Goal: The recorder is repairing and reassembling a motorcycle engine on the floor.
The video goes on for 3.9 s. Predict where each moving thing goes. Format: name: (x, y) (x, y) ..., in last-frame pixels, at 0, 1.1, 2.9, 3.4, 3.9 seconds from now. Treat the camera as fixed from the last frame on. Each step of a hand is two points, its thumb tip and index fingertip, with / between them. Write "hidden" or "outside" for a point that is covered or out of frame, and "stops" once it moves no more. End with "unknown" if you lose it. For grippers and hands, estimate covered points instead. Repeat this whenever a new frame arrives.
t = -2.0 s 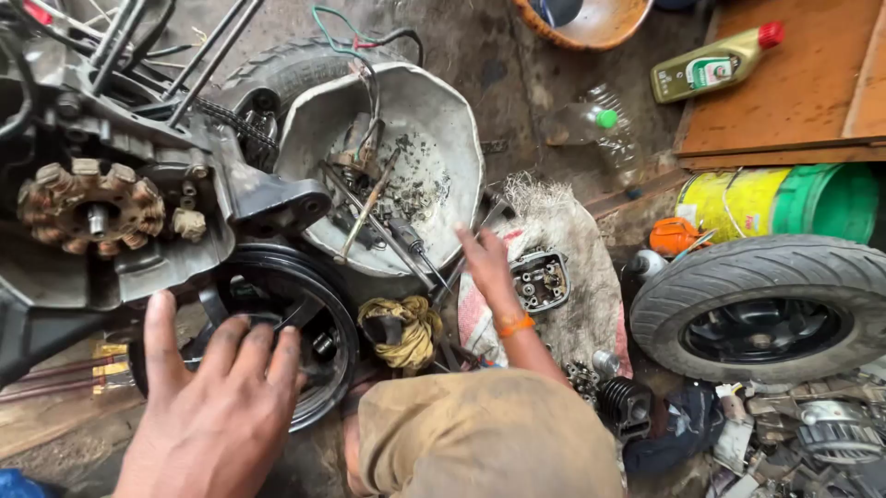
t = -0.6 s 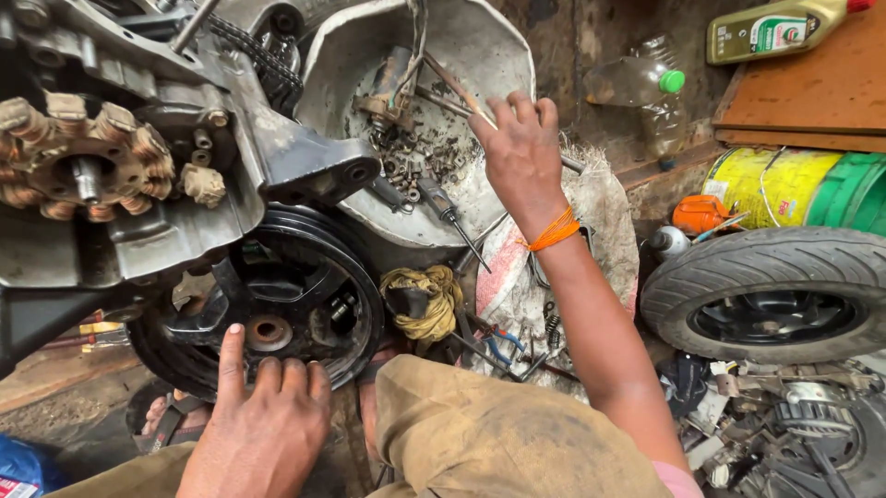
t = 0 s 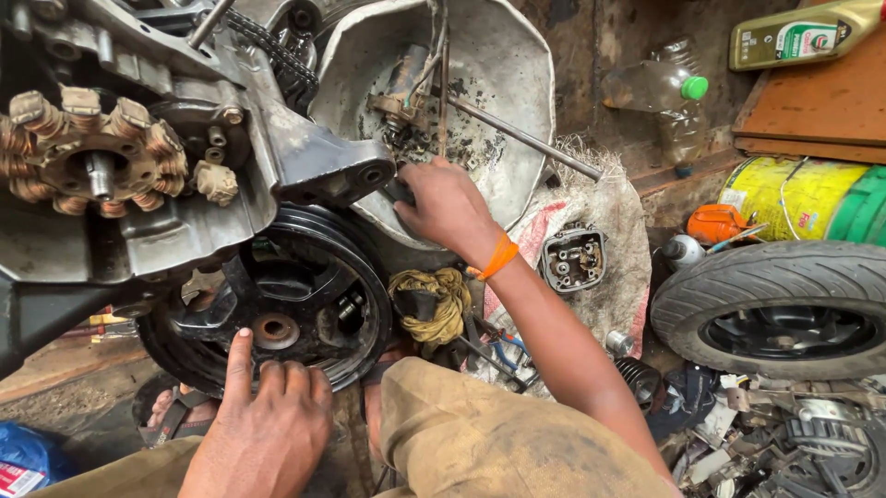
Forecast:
short dark metal tool: (399, 191) (503, 139) hidden hidden hidden
left hand: (304, 407)/(298, 373) (298, 395)/(289, 360) outside outside unknown
right hand: (399, 202)/(400, 179) (504, 161)/(523, 155) unknown

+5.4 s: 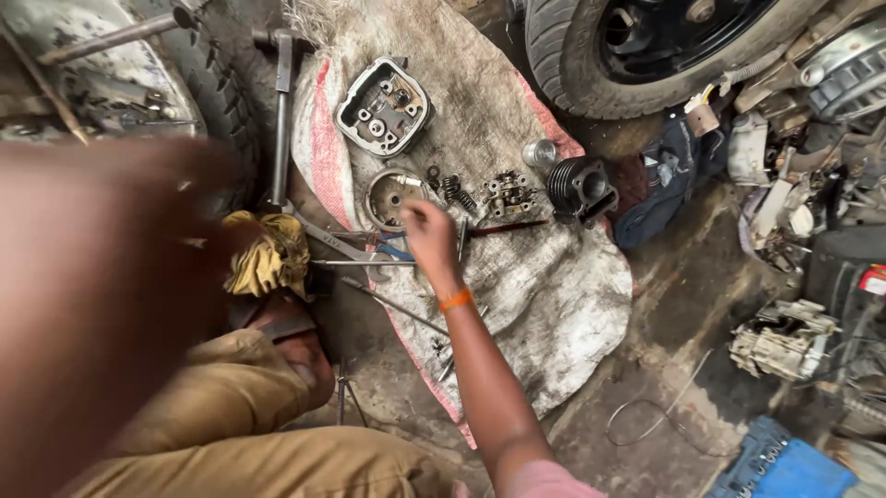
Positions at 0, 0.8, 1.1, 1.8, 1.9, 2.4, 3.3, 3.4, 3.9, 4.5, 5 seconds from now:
left hand: (135, 257)/(143, 177) (343, 248)/(348, 233) (331, 253)/(340, 231) (335, 232)/(337, 213) (342, 237)/(344, 217) (352, 241)/(349, 218) outside outside outside outside outside
right hand: (400, 216)/(401, 205) (376, 202)/(376, 190) (415, 205)/(412, 194) (386, 212)/(394, 200) (391, 200)/(390, 197) (407, 194)/(400, 191) (44, 424)/(19, 380) outside outside outside (43, 289)/(34, 284)

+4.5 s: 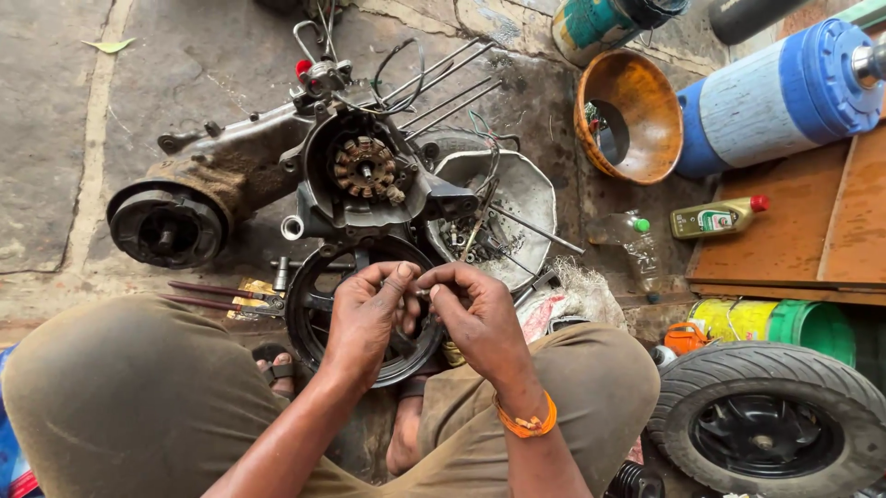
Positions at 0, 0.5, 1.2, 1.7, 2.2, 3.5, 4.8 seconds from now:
small dark screw: hidden hidden hidden hidden (416, 276) (420, 257) (393, 130)
left hand: (406, 266)/(417, 279) (406, 267)/(412, 265) (391, 259)/(396, 248) (389, 260)/(399, 252) (408, 276)/(410, 268) (392, 253)/(412, 258) (353, 55)/(362, 76)
right hand: (436, 291)/(425, 287) (437, 266)/(428, 259) (407, 281)/(407, 268) (414, 295)/(416, 284) (422, 280)/(419, 268) (429, 271)/(436, 249) (396, 131)/(406, 133)

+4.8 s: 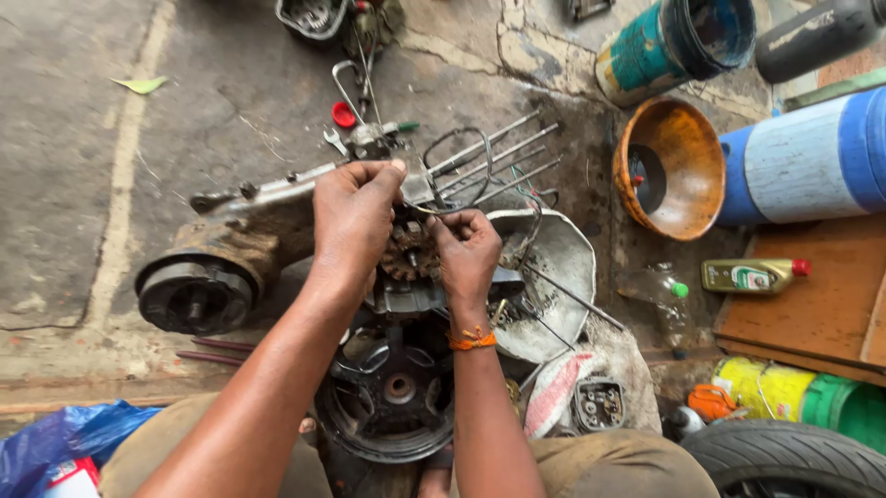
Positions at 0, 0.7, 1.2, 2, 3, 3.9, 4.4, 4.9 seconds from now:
left hand: (400, 163)/(407, 181) (421, 167)/(419, 183) (417, 159)/(417, 169) (416, 146)/(423, 148) stops
right hand: (434, 219)/(444, 221) (432, 210)/(441, 212) (427, 209)/(436, 221) (441, 200)/(455, 218) stops

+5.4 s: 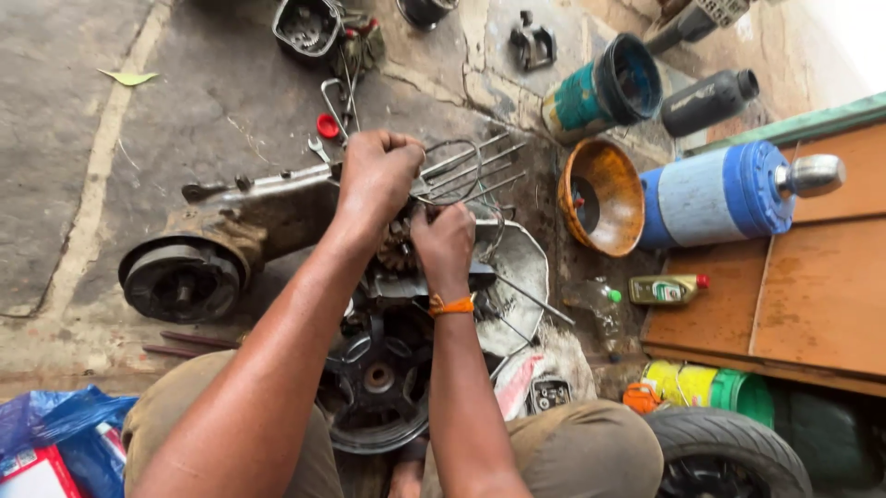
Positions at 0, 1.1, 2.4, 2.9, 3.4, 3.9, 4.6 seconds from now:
handful of small bolts: hidden (412, 183) (420, 196) (426, 232) hidden hidden hidden
left hand: (417, 149)/(425, 154) (401, 132)/(432, 153) (416, 173)/(440, 162) (433, 197)/(447, 203) (406, 179)/(411, 194) (384, 230)/(378, 228) (400, 231)/(377, 224)
right hand: (418, 203)/(427, 214) (419, 200)/(429, 218) (472, 211)/(473, 207) (452, 238)/(455, 227) (435, 252)/(438, 247) (423, 259)/(432, 251) (425, 257)/(435, 241)

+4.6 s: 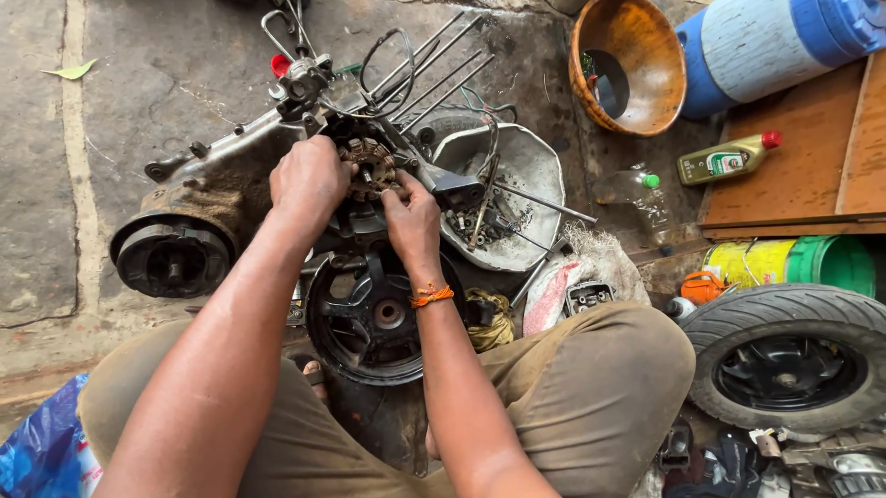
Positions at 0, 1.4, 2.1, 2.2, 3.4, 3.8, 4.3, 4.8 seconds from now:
left hand: (355, 167)/(330, 165) (347, 158)/(332, 162) (338, 162)/(331, 162) (331, 161)/(330, 161) (333, 160)/(325, 156) (332, 162)/(325, 160) (337, 165)/(329, 161) (358, 155)/(362, 160)
right hand: (388, 190)/(403, 171) (376, 157)/(381, 151) (370, 158)/(383, 170) (367, 156)/(381, 169) (373, 152)/(382, 178) (372, 156)/(382, 184) (374, 158)/(382, 178) (432, 165)/(423, 172)

